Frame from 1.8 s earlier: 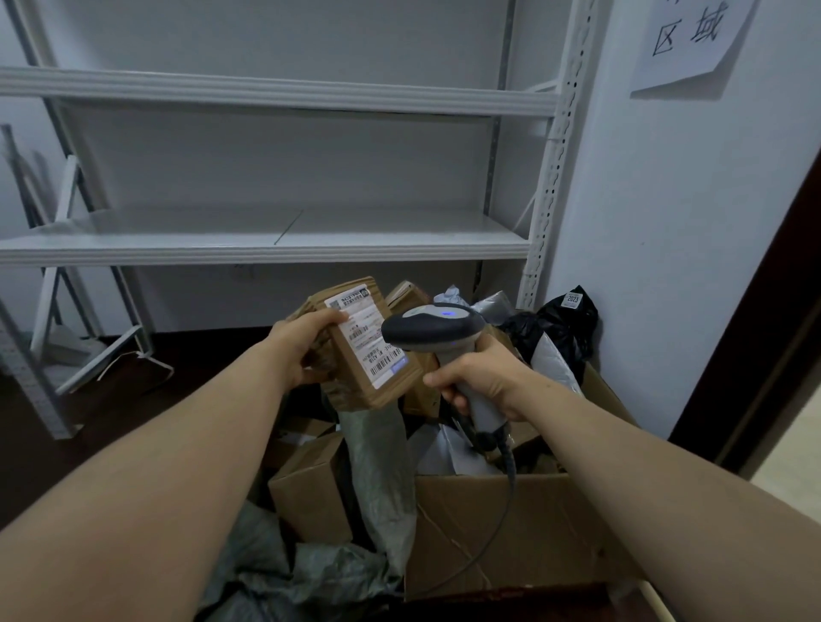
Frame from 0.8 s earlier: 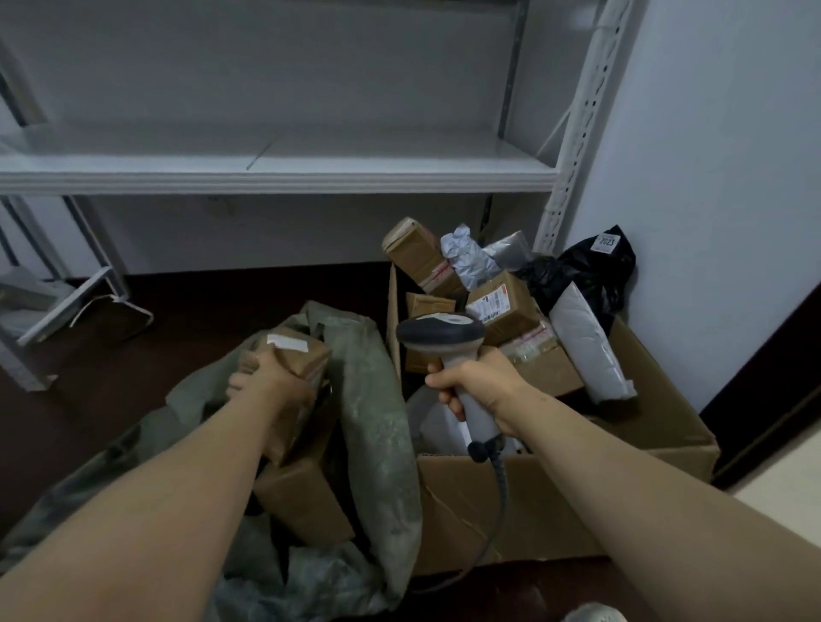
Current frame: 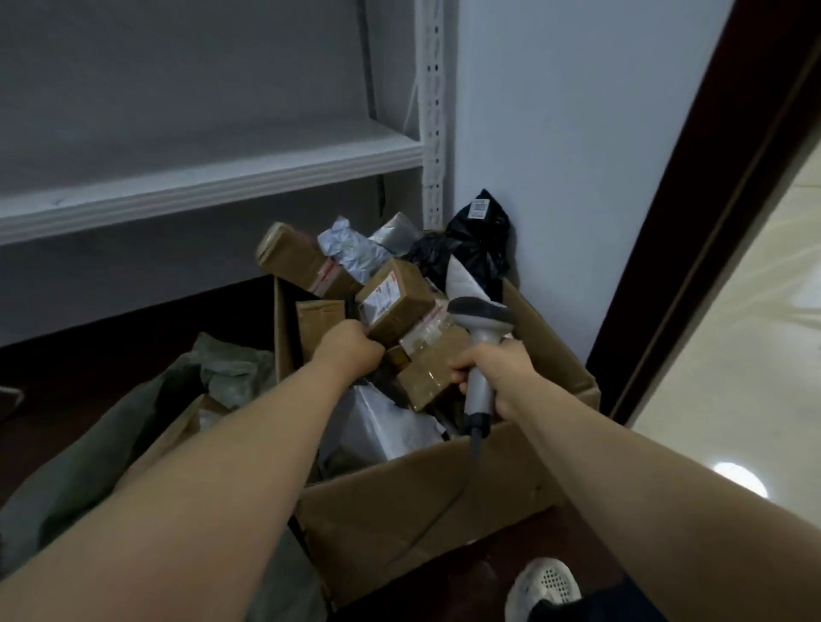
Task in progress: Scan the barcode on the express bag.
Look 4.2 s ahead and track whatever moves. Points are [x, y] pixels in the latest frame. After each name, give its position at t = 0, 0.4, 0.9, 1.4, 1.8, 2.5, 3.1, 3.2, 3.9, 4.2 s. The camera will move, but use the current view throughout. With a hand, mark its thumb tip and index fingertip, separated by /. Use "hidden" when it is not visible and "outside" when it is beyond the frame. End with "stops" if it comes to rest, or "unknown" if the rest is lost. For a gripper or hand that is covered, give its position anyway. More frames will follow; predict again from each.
handheld barcode scanner: [481, 344] [530, 341] [531, 341] [423, 322] [285, 323] [229, 325] [221, 325] [219, 326] [208, 328] [227, 364]
white padded express bag: [464, 282] [486, 300] [462, 308] [323, 290] [186, 303] [143, 313] [60, 290] [64, 290] [64, 304] [29, 356]
left hand: [375, 350]/[372, 355] [482, 322]/[472, 320] [448, 326]/[445, 315] [320, 333]/[315, 312] [189, 319]/[186, 322] [145, 328]/[152, 329] [124, 354]/[126, 324] [121, 358]/[128, 322] [105, 369]/[111, 332] outside/[1, 373]
right hand: [451, 366]/[462, 359] [504, 349]/[509, 344] [501, 351]/[504, 346] [383, 341]/[390, 339] [248, 364]/[258, 359] [190, 377]/[201, 372] [163, 334]/[177, 358] [159, 338]/[175, 360] [147, 341]/[161, 365] [162, 386]/[181, 400]

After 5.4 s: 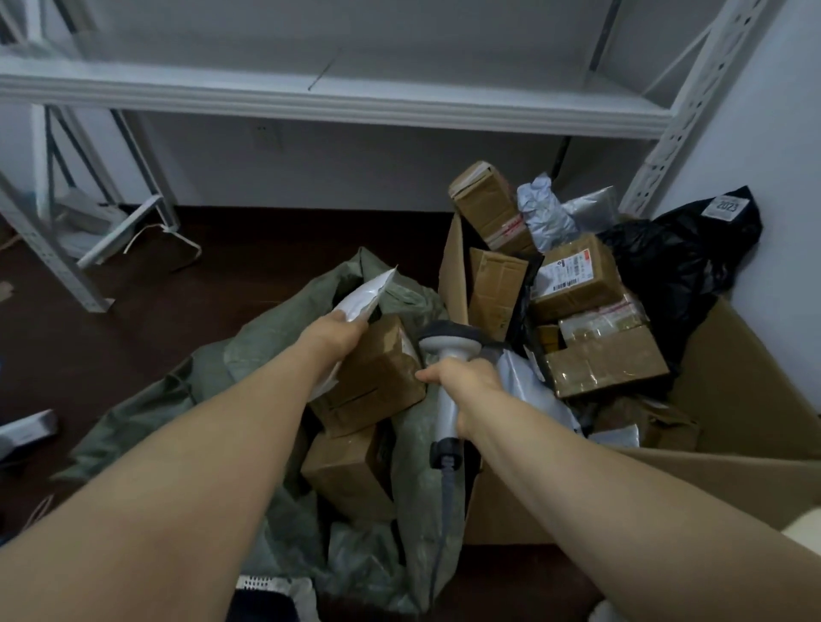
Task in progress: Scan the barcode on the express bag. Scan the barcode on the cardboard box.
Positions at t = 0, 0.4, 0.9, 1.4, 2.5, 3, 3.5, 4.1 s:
handheld barcode scanner: [449, 365] [429, 376] [492, 273] [482, 324] [639, 322] [586, 307] [611, 284] [596, 222]
white padded express bag: [353, 314] [335, 323] [340, 316] [391, 322] [401, 393] stops
flat cardboard box with blue-marked label: [495, 292] [495, 292] [495, 292] [495, 292] [495, 292] [493, 307] [523, 240] [423, 163]
left hand: [364, 317]/[344, 313] [348, 314]/[333, 314] [354, 331]/[344, 299] [389, 301]/[383, 303] [519, 283]/[518, 290] [532, 269]/[473, 241] [541, 264]/[486, 206] [418, 216]/[405, 189]
right hand: [402, 371]/[442, 377] [389, 382]/[425, 387] [452, 267]/[461, 268] [443, 328]/[450, 327] [601, 310]/[599, 324] [561, 296]/[557, 308] [573, 283]/[575, 283] [529, 255]/[547, 248]

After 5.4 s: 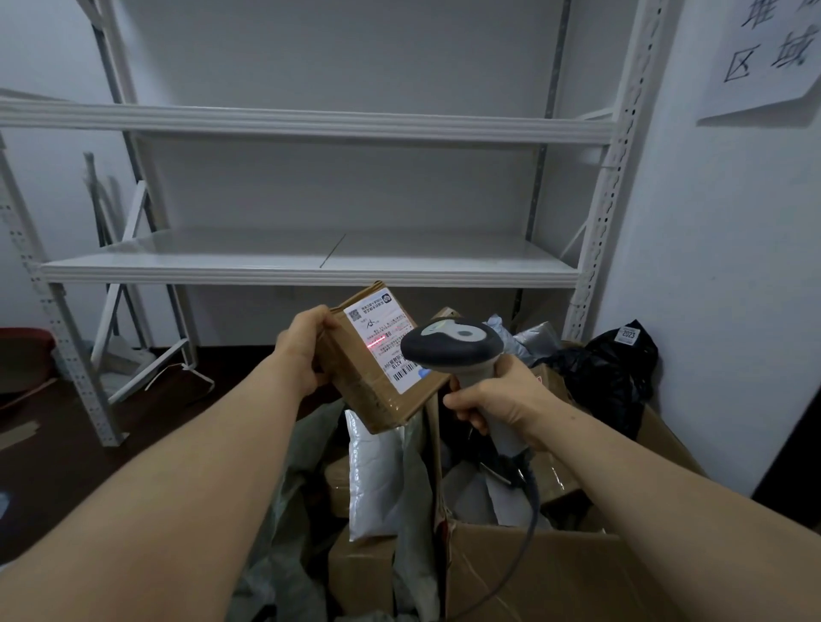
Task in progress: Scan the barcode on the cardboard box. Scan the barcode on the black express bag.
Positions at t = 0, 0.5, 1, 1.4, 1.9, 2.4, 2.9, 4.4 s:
handheld barcode scanner: [464, 367] [464, 372] [437, 405] [373, 423] [364, 430] [333, 425] [455, 435] [534, 408]
flat cardboard box with blue-marked label: [378, 355] [370, 356] [328, 436] [347, 484] [356, 483] [329, 475] stops
small black express bag: [482, 428] [482, 428] [482, 428] [482, 428] [482, 428] [482, 428] hidden [445, 374]
green woven sack: [301, 532] [301, 532] [301, 532] [301, 532] [286, 516] [252, 516] [330, 494] [323, 575]
left hand: [341, 322]/[337, 323] [334, 321]/[317, 327] [339, 395]/[301, 385] [338, 409]/[322, 428] [281, 464]/[273, 462] [237, 420]/[213, 432] [353, 406]/[334, 407] [442, 378]/[443, 376]
right hand: [448, 404]/[457, 398] [446, 404]/[453, 401] [415, 430]/[421, 433] [345, 439]/[361, 424] [342, 439]/[367, 412] [303, 435]/[322, 436] [431, 433]/[436, 449] [504, 408]/[501, 414]

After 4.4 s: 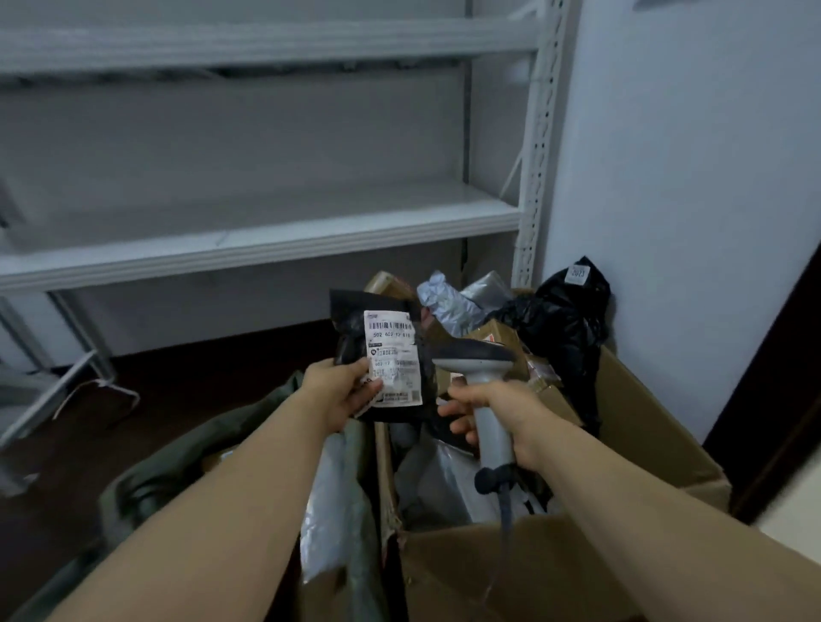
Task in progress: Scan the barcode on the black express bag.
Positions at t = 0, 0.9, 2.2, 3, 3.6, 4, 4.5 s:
handheld barcode scanner: [481, 387] [389, 368] [376, 398] [348, 415] [339, 423] stops
small black express bag: [381, 355] [263, 371] [206, 392] [199, 403] [183, 418] [177, 429] [149, 450]
left hand: [371, 365]/[370, 365] [280, 395]/[289, 370] [263, 382]/[265, 379] [267, 380]/[272, 391] [264, 382]/[268, 393] [265, 387]/[267, 398] [246, 400]/[252, 404]
right hand: [445, 394]/[443, 400] [356, 412]/[372, 409] [369, 454]/[372, 435] [373, 476]/[364, 449] [371, 481]/[365, 461] [370, 481]/[359, 458] [362, 481]/[355, 452]

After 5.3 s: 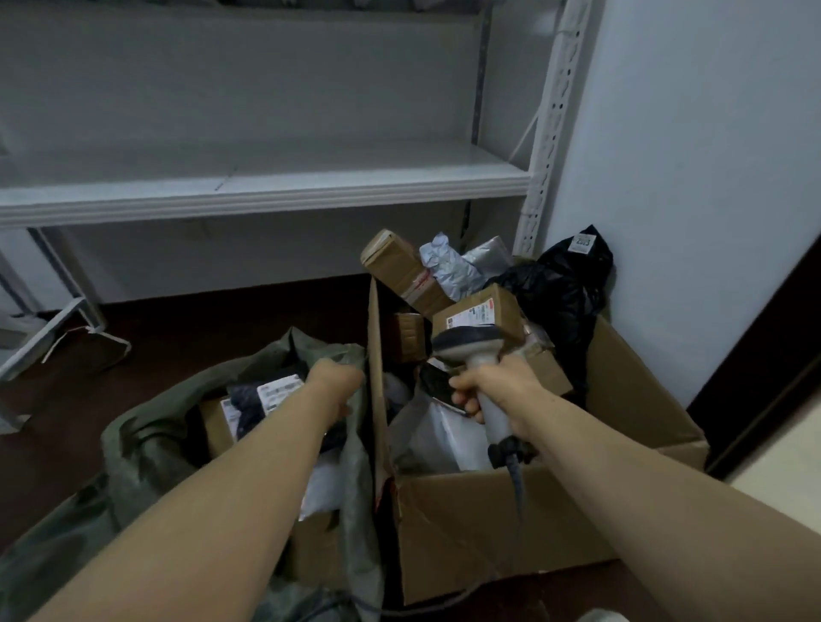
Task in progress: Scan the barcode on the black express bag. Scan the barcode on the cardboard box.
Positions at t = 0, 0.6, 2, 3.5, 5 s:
handheld barcode scanner: [478, 367] [550, 349] [482, 284] [408, 292] [450, 305]
cardboard box with red-marked label: [478, 318] [508, 310] [387, 243] [297, 307] [250, 253]
left hand: [359, 382]/[356, 376] [499, 314]/[488, 324] [374, 298]/[365, 280] [305, 288]/[284, 260] [295, 309]/[275, 292]
right hand: [454, 386]/[458, 390] [530, 350]/[526, 348] [454, 330]/[470, 322] [416, 362]/[418, 339] [413, 351]/[424, 354]

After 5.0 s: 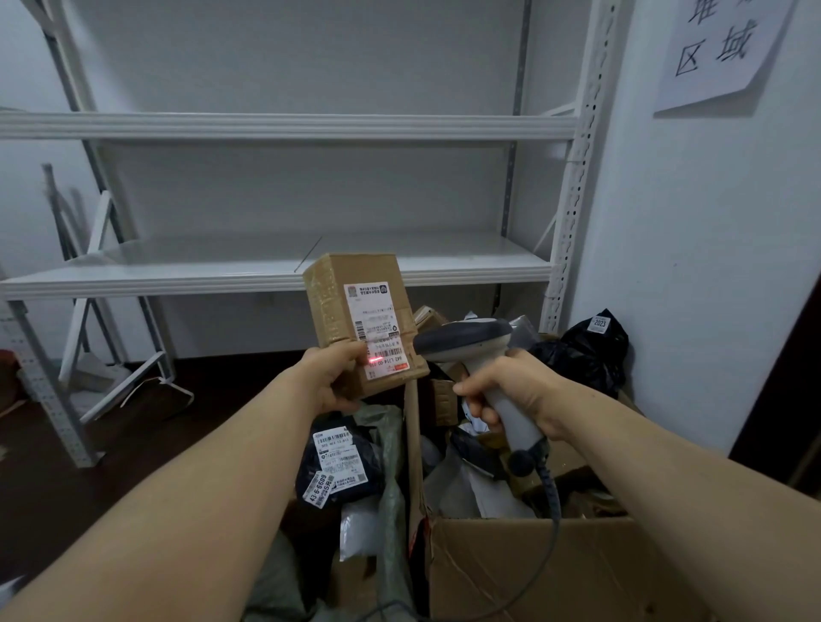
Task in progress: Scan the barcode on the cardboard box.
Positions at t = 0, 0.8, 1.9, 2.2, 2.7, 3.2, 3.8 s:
handheld barcode scanner: [481, 363] [461, 359] [454, 355] [484, 340] [473, 356] [465, 366] [471, 351]
cardboard box with red-marked label: [366, 323] [370, 327] [374, 359] [383, 366] [404, 396] [378, 335] [409, 383]
left hand: [369, 363]/[352, 351] [368, 363]/[350, 354] [353, 405]/[344, 366] [341, 425]/[342, 369] [388, 401]/[387, 329] [394, 375]/[343, 325] [364, 332]/[394, 364]
right hand: [455, 394]/[462, 396] [448, 394]/[456, 390] [450, 401]/[451, 377] [458, 367]/[465, 355] [433, 372]/[442, 363] [427, 368]/[431, 379] [433, 362]/[435, 347]

